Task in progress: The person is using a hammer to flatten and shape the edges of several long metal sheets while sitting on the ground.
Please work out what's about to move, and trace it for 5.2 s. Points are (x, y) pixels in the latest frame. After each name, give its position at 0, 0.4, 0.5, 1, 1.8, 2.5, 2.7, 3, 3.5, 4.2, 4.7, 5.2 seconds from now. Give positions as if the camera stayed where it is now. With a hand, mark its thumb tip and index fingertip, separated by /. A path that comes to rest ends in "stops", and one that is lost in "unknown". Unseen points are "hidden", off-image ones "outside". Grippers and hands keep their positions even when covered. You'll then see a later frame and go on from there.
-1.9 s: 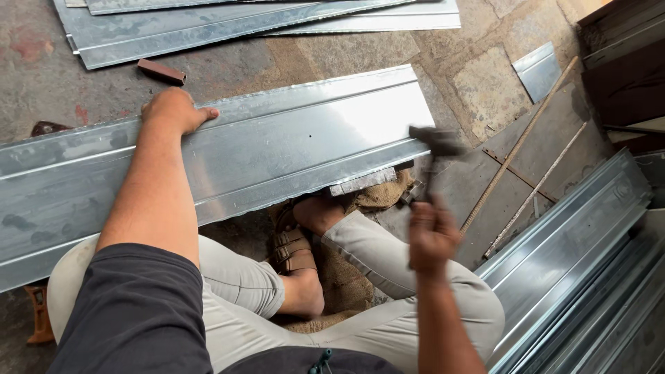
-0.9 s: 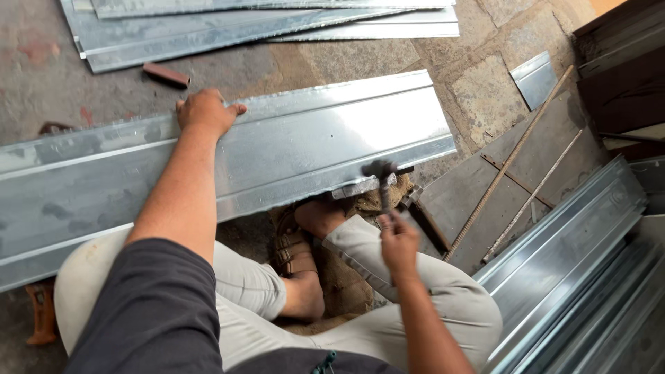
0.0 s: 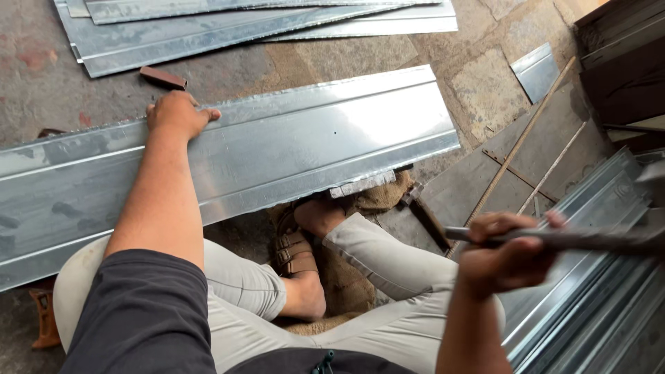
long galvanized metal sheet: (237, 157) (236, 156) (237, 154) (240, 153) (242, 151) (239, 153) (241, 152) (242, 152) (245, 151) stops
ball-peen hammer: (592, 241) (463, 174) (572, 199) (469, 172) (483, 230) (373, 202) (505, 175) (391, 204) (477, 223) (380, 194) (363, 207) (406, 204)
left hand: (220, 113)/(194, 106) (221, 110)/(194, 107) (223, 110)/(196, 106) (224, 106)/(200, 107) (230, 104)/(204, 107) (234, 103)/(209, 107) (235, 100)/(210, 106) (238, 102)/(211, 107) (242, 99)/(216, 103) stops
right hand: (480, 228)/(487, 208) (451, 210)/(445, 202) (498, 223)/(492, 212) (457, 214)/(456, 194) (434, 228)/(429, 217) (379, 218)/(378, 217) (477, 216)/(466, 213) (378, 224)/(376, 226) (414, 221)/(413, 214) (380, 220)/(376, 220) (380, 228)/(380, 222) (392, 222)/(393, 218)

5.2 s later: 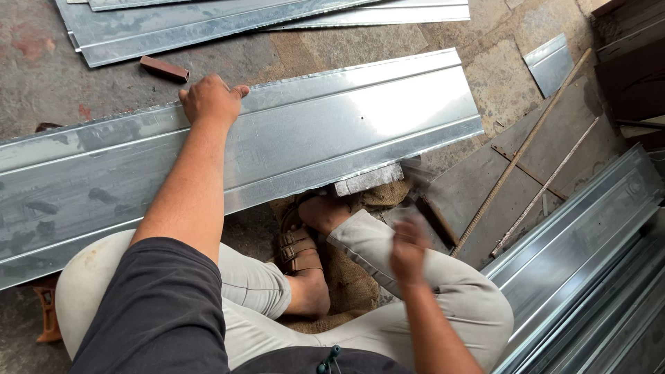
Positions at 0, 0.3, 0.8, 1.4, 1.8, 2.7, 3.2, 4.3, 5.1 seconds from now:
ball-peen hammer: (414, 202) (490, 186) (441, 178) (444, 173) (378, 194) (538, 232) (577, 232) (572, 208) (395, 204)
left hand: (249, 89)/(224, 97) (241, 95)/(215, 97) (216, 115)/(184, 101) (212, 109)/(178, 96) (213, 108)/(178, 104) (226, 102)/(191, 99) (236, 97)/(198, 93) (241, 97)/(205, 95) (246, 97)/(212, 97)
right hand: (399, 219)/(400, 215) (466, 223)/(459, 202) (433, 205)/(422, 210) (436, 211)/(427, 209) (383, 216)/(379, 211) (480, 244)/(474, 224) (514, 242)/(488, 221) (512, 236)/(496, 226) (388, 225)/(386, 218)

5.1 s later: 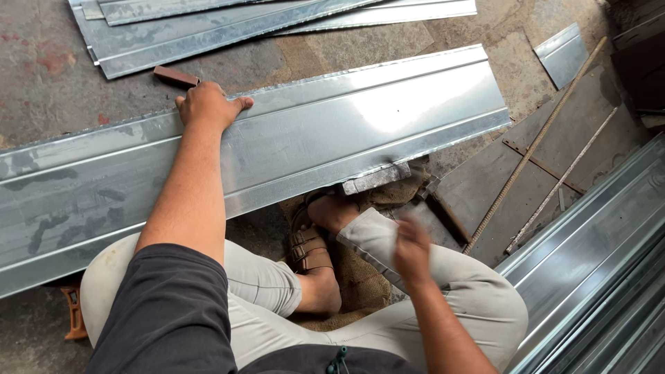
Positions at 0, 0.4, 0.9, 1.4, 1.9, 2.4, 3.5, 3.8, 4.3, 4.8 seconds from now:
ball-peen hammer: (403, 202) (597, 240) (587, 195) (474, 168) (417, 180) (383, 194) (430, 199) (388, 199) (391, 198) (413, 203)
left hand: (255, 103)/(222, 105) (257, 103)/(224, 106) (263, 100)/(230, 99) (265, 98)/(231, 100) (268, 97)/(233, 99) (269, 100)/(238, 103) (266, 99)/(235, 102) (259, 101)/(231, 98) (190, 128)/(151, 116) (230, 114)/(196, 103)
right hand: (396, 222)/(394, 215) (536, 260)/(517, 225) (495, 221)/(490, 203) (463, 207)/(458, 197) (415, 213)/(408, 209) (389, 223)/(388, 218) (420, 228)/(417, 219) (390, 220)/(392, 226) (393, 217)/(392, 226) (409, 214)/(404, 230)

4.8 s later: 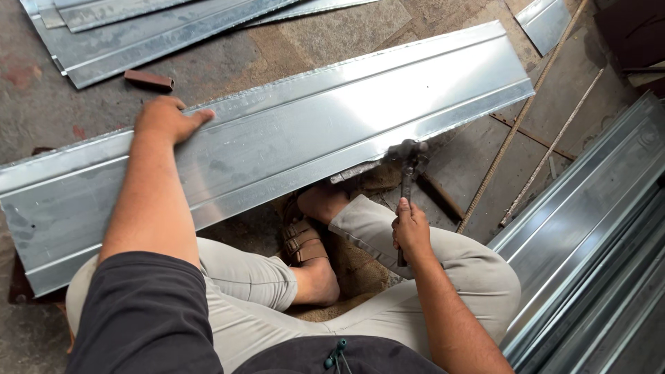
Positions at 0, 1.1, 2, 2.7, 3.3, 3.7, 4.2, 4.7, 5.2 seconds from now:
long galvanized metal sheet: (270, 143) (264, 116) (251, 129) (257, 124) (257, 126) (260, 125) (265, 128) (277, 126) (270, 127)
ball-peen hammer: (405, 187) (492, 201) (507, 141) (595, 230) (597, 239) (402, 160) (371, 180) (361, 192) (490, 247)
left hand: (213, 115)/(179, 107) (166, 86)/(128, 106) (163, 84)/(128, 102) (177, 87)/(141, 111) (178, 84)/(145, 110) (179, 81)/(146, 110) (177, 71)/(160, 105) (195, 70)/(173, 106) (187, 73)/(170, 108)
right hand: (402, 199)/(399, 215) (408, 188)/(399, 191) (478, 188)/(461, 196) (595, 257)/(561, 211) (582, 264)/(533, 218) (402, 188)/(393, 201) (378, 203)/(375, 215) (370, 213)/(371, 218) (438, 242)/(417, 217)

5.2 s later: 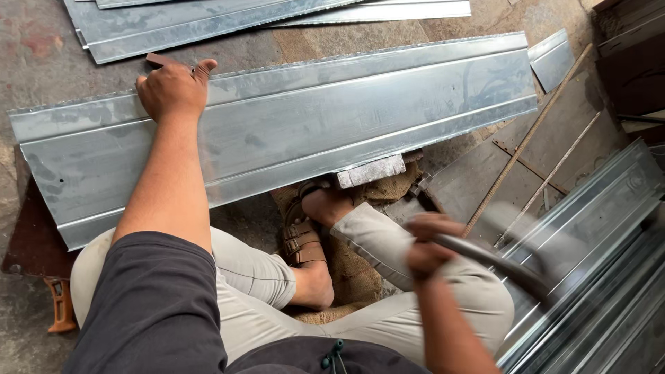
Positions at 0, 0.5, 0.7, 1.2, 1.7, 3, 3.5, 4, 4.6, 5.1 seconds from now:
ball-peen hammer: (499, 265) (553, 269) (371, 193) (410, 197) (532, 257) (390, 189) (445, 198) (530, 230) (455, 192) (535, 213)
left hand: (213, 61)/(189, 93) (215, 62)/(188, 94) (212, 63)/(187, 95) (211, 63)/(188, 96) (212, 65)/(187, 94) (208, 66)/(182, 99) (204, 67)/(175, 97) stops
right hand: (449, 255)/(428, 229) (473, 257)/(450, 231) (378, 214)/(375, 225) (399, 216)/(392, 219) (458, 241)/(444, 230) (399, 207)/(397, 216) (414, 210)/(413, 215) (469, 223)/(457, 209) (428, 207)/(420, 216) (475, 214)/(454, 212)

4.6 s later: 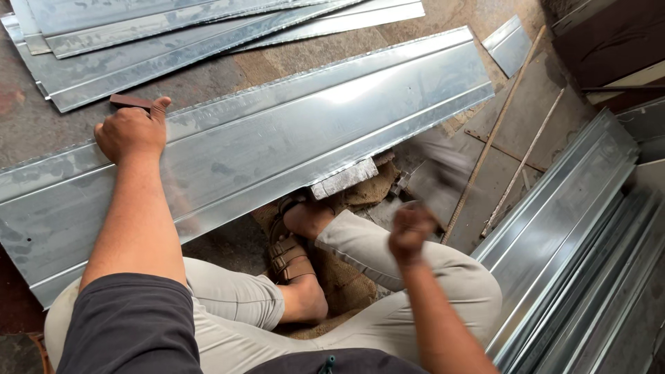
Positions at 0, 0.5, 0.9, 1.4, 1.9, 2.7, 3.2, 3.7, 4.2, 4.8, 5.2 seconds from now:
long galvanized metal sheet: (249, 150) (250, 151) (250, 149) (250, 151) (275, 151) (311, 137) (314, 131) (310, 124) (305, 125) (310, 127) (314, 125)
ball-peen hammer: (428, 187) (503, 197) (451, 152) (402, 175) (380, 187) (372, 184) (604, 220) (400, 162) (354, 182) (367, 186) (403, 191)
left hand: (167, 100)/(144, 131) (165, 102)/(142, 130) (166, 103)/(145, 132) (166, 104)/(142, 133) (194, 103)/(167, 125) (159, 117)/(119, 136) (177, 101)/(146, 129) (165, 100)/(138, 130) (161, 102)/(135, 131) stops
right hand: (404, 205)/(399, 215) (448, 206)/(429, 206) (430, 191)/(418, 202) (393, 200)/(394, 210) (377, 209)/(376, 226) (369, 202)/(369, 204) (622, 232)/(582, 215) (391, 197)/(401, 185) (359, 214)/(363, 205) (371, 213)/(373, 206) (388, 201)/(387, 205)

